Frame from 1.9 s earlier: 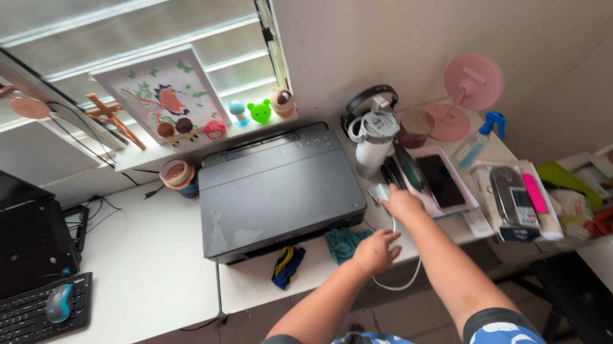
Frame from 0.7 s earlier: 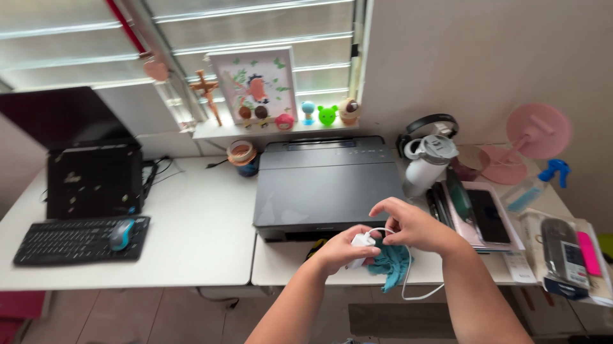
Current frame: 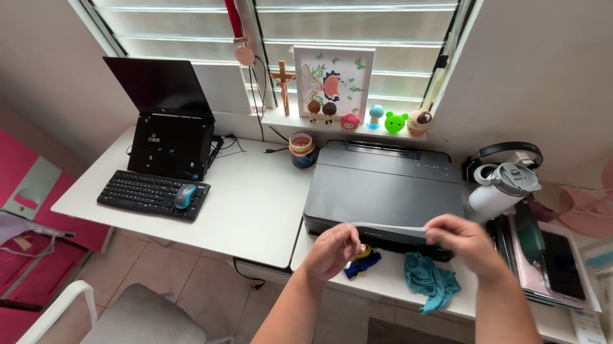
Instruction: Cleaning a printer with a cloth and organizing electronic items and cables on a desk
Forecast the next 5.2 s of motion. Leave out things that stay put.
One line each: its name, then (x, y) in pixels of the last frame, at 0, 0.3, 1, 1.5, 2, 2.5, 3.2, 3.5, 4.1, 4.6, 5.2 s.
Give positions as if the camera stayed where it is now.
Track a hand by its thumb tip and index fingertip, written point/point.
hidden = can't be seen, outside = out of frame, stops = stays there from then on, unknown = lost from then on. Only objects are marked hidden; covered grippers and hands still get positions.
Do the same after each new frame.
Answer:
white charger with cable: (356, 248) (356, 276) (349, 269) (349, 258) (328, 212) (317, 231) (315, 185) (311, 232) (271, 189) (269, 222) (252, 198)
left hand: (355, 238)/(358, 249) (345, 232)/(351, 243) (358, 228)/(364, 242) (337, 214)/(347, 220) (304, 184)/(311, 170) (314, 195)/(336, 191) (320, 185)/(328, 209) (318, 192)/(336, 198) (291, 196)/(287, 199) (263, 197)/(277, 215) (259, 201)/(269, 207)
right hand: (438, 229)/(432, 227) (443, 216)/(441, 208) (361, 225)/(362, 226) (366, 217)/(360, 215) (367, 218)/(372, 217) (318, 184)/(318, 182) (325, 204)/(316, 203) (329, 192)/(324, 185) (286, 233)/(290, 230) (282, 191)/(279, 190) (271, 214)/(265, 219)

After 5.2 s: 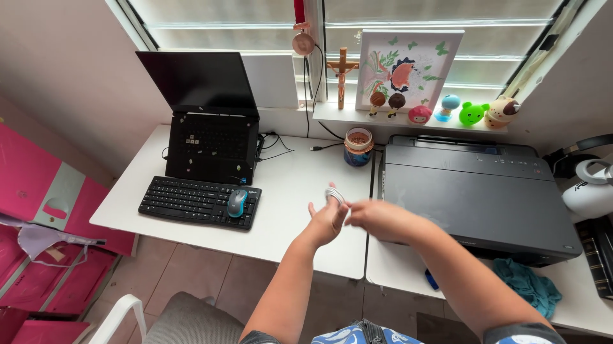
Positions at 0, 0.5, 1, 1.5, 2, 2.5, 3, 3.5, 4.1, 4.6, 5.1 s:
white charger with cable: (335, 199) (342, 229) (342, 231) (339, 230) (354, 221) (356, 199) (356, 155) (375, 155) (425, 181) (403, 187) (402, 185)
left hand: (353, 204)/(350, 207) (347, 202)/(355, 216) (333, 196)/(342, 210) (336, 192)/(343, 207) (347, 185)/(355, 190) (328, 164)/(334, 165) (345, 144)/(345, 146) (355, 143)/(357, 148) (400, 155)/(395, 158) (403, 155)/(404, 153) (396, 147)/(393, 150)
right hand: (358, 216)/(351, 222) (346, 202)/(341, 201) (344, 208)/(337, 197) (347, 214)/(342, 206) (365, 194)/(364, 185) (358, 203)/(355, 183) (360, 157)/(357, 140) (375, 146)/(378, 141) (418, 172)/(423, 169) (400, 172)/(412, 175) (404, 171)/(419, 170)

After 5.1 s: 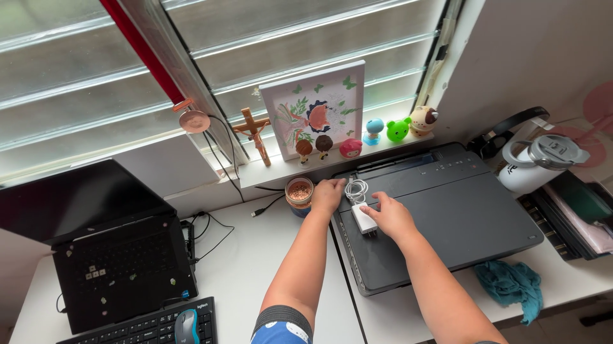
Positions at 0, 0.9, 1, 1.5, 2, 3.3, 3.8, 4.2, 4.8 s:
white tumbler with grey lid: (536, 165) (536, 165) (536, 165) (542, 159) (566, 139) (308, 211) (303, 222) stops
green pouch with strap: (579, 197) (579, 197) (579, 197) (579, 197) (579, 197) (579, 197) (579, 197) (579, 197) (510, 222)
left hand: (341, 178)/(340, 179) (482, 195)/(480, 179) (513, 187)/(507, 159) (569, 166)/(535, 125) (600, 147)/(561, 96) (320, 207)/(283, 190) (337, 220)/(298, 185) (454, 218)/(450, 192) (496, 215)/(489, 197)
right hand: (361, 206)/(373, 197) (540, 170)/(579, 142) (554, 172)/(586, 140) (568, 178)/(576, 140) (605, 160)/outside (451, 195)/(440, 178) (453, 200)/(451, 183) (506, 204)/(503, 195) (504, 218)/(510, 219)

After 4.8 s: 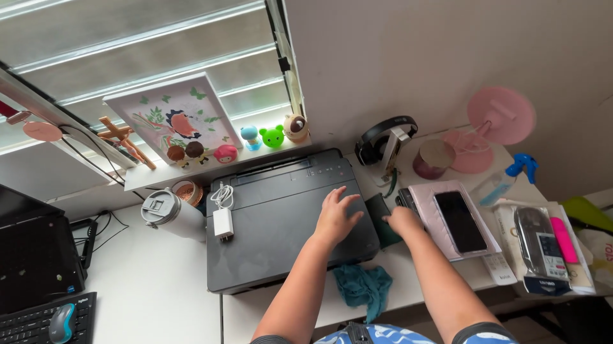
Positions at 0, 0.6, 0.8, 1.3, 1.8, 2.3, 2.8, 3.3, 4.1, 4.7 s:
green pouch with strap: (383, 221) (313, 208) (262, 230) (240, 257) (245, 242) stops
stack of pink and black notebooks: (448, 221) (448, 221) (448, 221) (448, 221) (448, 221) (448, 221) (433, 221) (427, 221) (415, 202) (322, 176)
black smartphone: (460, 222) (460, 222) (460, 222) (460, 222) (460, 222) (460, 222) (450, 220) (440, 220) (429, 200) (330, 173)
left hand: (360, 214)/(358, 196) (305, 217)/(300, 205) (247, 232)/(236, 221) (220, 237)/(220, 226) (225, 225)/(222, 213) (416, 227)/(408, 216) (417, 221)/(395, 228) (425, 204)/(405, 225) (396, 200)/(399, 202) (311, 166)/(308, 180)
right hand: (383, 216)/(393, 218) (331, 199)/(338, 197) (280, 220)/(287, 217) (253, 250)/(257, 244) (260, 235)/(269, 227) (443, 206)/(459, 202) (450, 203)/(467, 213) (436, 210)/(456, 214) (446, 197)/(446, 189) (336, 169)/(348, 168)

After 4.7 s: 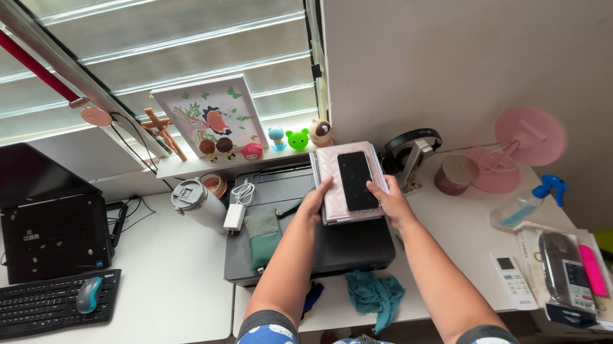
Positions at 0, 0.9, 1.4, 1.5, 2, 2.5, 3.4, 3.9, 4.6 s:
pile of packets and papers with pink item: (567, 273) (567, 273) (567, 273) (567, 273) (567, 273) (567, 273) (567, 273) (593, 282) (598, 273)
left hand: (341, 172)/(334, 185) (331, 169)/(313, 164) (345, 213)/(318, 172) (345, 224)/(319, 175) (347, 219)/(322, 178) (342, 219)/(318, 178) (463, 250)/(466, 209) (578, 266)/(542, 251) (591, 261)/(549, 256)
right hand: (365, 177)/(375, 177) (367, 165)/(370, 161) (367, 176)/(382, 167) (370, 173)/(378, 166) (358, 171)/(366, 164) (341, 167)/(367, 166) (514, 217)/(534, 209) (608, 272)/outside outside

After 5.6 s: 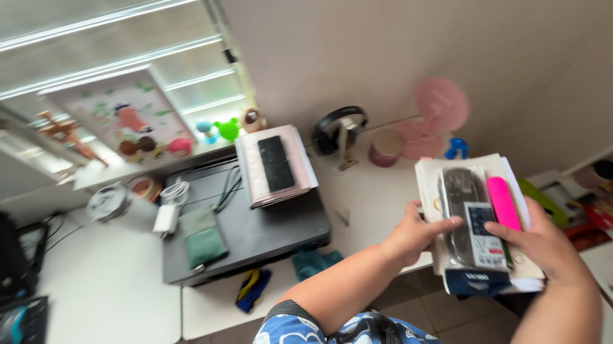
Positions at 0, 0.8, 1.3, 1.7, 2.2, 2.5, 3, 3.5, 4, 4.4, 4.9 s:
black smartphone: (276, 163) (276, 163) (272, 149) (242, 157) (217, 201) (225, 232) (280, 227) (292, 218) (281, 215) stops
pile of packets and papers with pink item: (476, 223) (340, 160) (329, 150) (309, 155) (268, 166) (268, 162) (273, 160) (271, 160) (267, 150) stops
left hand: (453, 215)/(428, 199) (299, 158)/(305, 151) (290, 164)/(280, 138) (262, 174)/(241, 143) (233, 217)/(212, 184) (233, 259)/(232, 224) (279, 247)/(306, 223) (289, 236)/(315, 217) (279, 182)/(276, 170) (279, 181)/(278, 159) (278, 183)/(277, 160)
right hand: (483, 220)/(495, 194) (343, 158)/(357, 132) (329, 151)/(343, 121) (312, 152)/(326, 125) (261, 167)/(281, 139) (255, 165)/(276, 148) (270, 158)/(297, 134) (273, 160)/(277, 142) (293, 160)/(288, 145) (284, 156)/(276, 144) (289, 175)/(280, 153)

